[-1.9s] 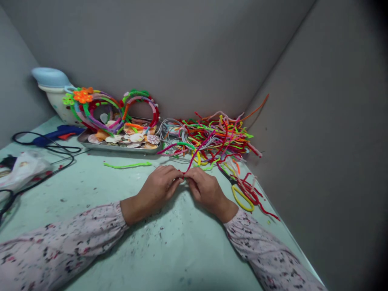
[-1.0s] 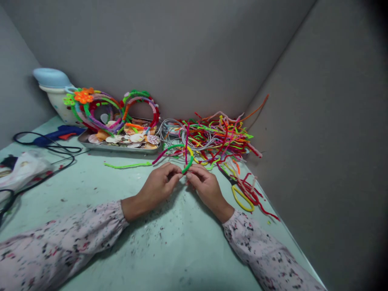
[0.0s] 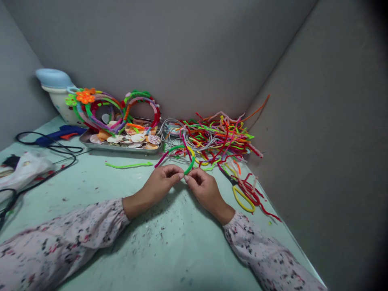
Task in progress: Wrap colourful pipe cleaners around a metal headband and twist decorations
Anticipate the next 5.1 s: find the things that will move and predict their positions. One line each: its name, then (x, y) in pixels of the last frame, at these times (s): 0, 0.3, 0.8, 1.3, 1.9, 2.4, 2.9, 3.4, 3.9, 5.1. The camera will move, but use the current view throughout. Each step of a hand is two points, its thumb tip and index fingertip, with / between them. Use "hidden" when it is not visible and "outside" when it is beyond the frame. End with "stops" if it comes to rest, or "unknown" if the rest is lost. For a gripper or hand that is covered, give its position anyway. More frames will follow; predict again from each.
metal headband partly wrapped in green, yellow and magenta: (186, 147) (186, 147) (185, 145) (186, 146) (186, 147) (185, 147) (184, 148) (183, 145) (183, 142) (191, 153)
magenta pipe cleaner: (187, 149) (187, 149) (185, 147) (188, 147) (187, 149) (186, 149) (184, 151) (182, 149) (180, 171) (199, 211)
left hand: (184, 175)/(185, 176) (184, 175)/(185, 176) (182, 174)/(185, 176) (181, 176)/(186, 177) (181, 176)/(184, 178) (181, 178)/(185, 179) (181, 180)/(187, 180) (180, 173)/(185, 173) (174, 166)/(179, 165) (179, 170)/(183, 172)
right hand: (187, 177)/(188, 181) (187, 177)/(187, 181) (188, 179)/(185, 180) (187, 178)/(184, 181) (186, 177)/(185, 182) (186, 179)/(186, 183) (188, 180)/(187, 183) (186, 175)/(185, 176) (185, 183)/(181, 177) (192, 175)/(188, 166)

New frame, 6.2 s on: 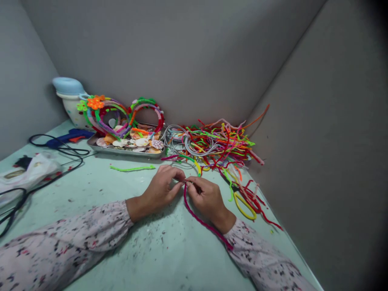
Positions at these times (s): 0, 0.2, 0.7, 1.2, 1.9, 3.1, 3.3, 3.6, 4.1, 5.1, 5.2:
magenta pipe cleaner: (202, 222) (202, 223) (202, 227) (202, 227) (177, 235) (182, 230) (181, 226) (177, 215) (175, 200) (175, 195) (186, 197)

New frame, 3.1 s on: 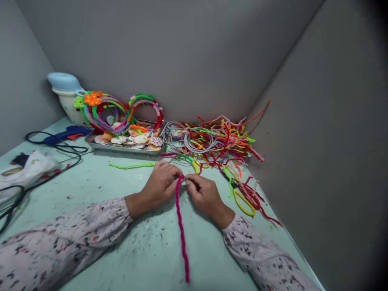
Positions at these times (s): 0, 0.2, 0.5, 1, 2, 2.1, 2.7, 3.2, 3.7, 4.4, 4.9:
magenta pipe cleaner: (181, 226) (180, 222) (176, 212) (174, 197) (174, 192) (185, 194) (177, 165) (175, 158) (170, 161) (178, 152) (187, 181)

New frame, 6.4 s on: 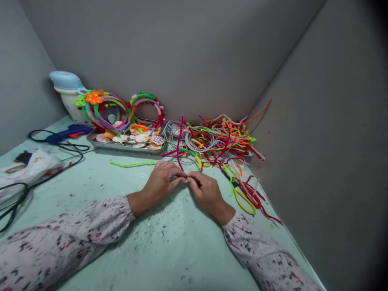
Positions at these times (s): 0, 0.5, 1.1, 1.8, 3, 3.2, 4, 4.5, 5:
magenta pipe cleaner: (179, 145) (174, 148) (173, 152) (174, 153) (174, 156) (174, 156) (175, 158) stops

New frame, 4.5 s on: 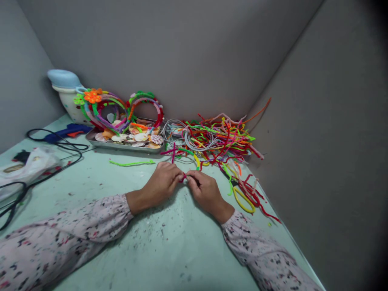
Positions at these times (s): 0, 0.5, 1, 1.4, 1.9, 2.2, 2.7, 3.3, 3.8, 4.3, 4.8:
magenta pipe cleaner: (173, 158) (173, 158) (172, 158) (173, 163) (183, 168) (182, 171) (179, 173) (181, 172) (182, 176) (182, 177) (181, 179)
lime green pipe cleaner: (132, 164) (132, 164) (132, 164) (132, 164) (132, 164) (132, 164) (132, 164) (137, 156) (137, 160) stops
left hand: (183, 176)/(182, 179) (183, 176)/(182, 180) (184, 176)/(183, 179) (175, 171)/(179, 163) (177, 173)/(183, 163) (179, 175)/(182, 172) (179, 171)/(181, 172) (180, 173)/(184, 172) (178, 173)/(185, 172) (181, 174)/(185, 174) (182, 175)/(184, 174)
right hand: (189, 178)/(184, 176) (188, 180)/(184, 176) (189, 179)/(184, 176) (191, 175)/(187, 173) (196, 171)/(194, 169) (197, 170)/(194, 168) (198, 169)/(196, 167) (192, 174)/(189, 172) unknown

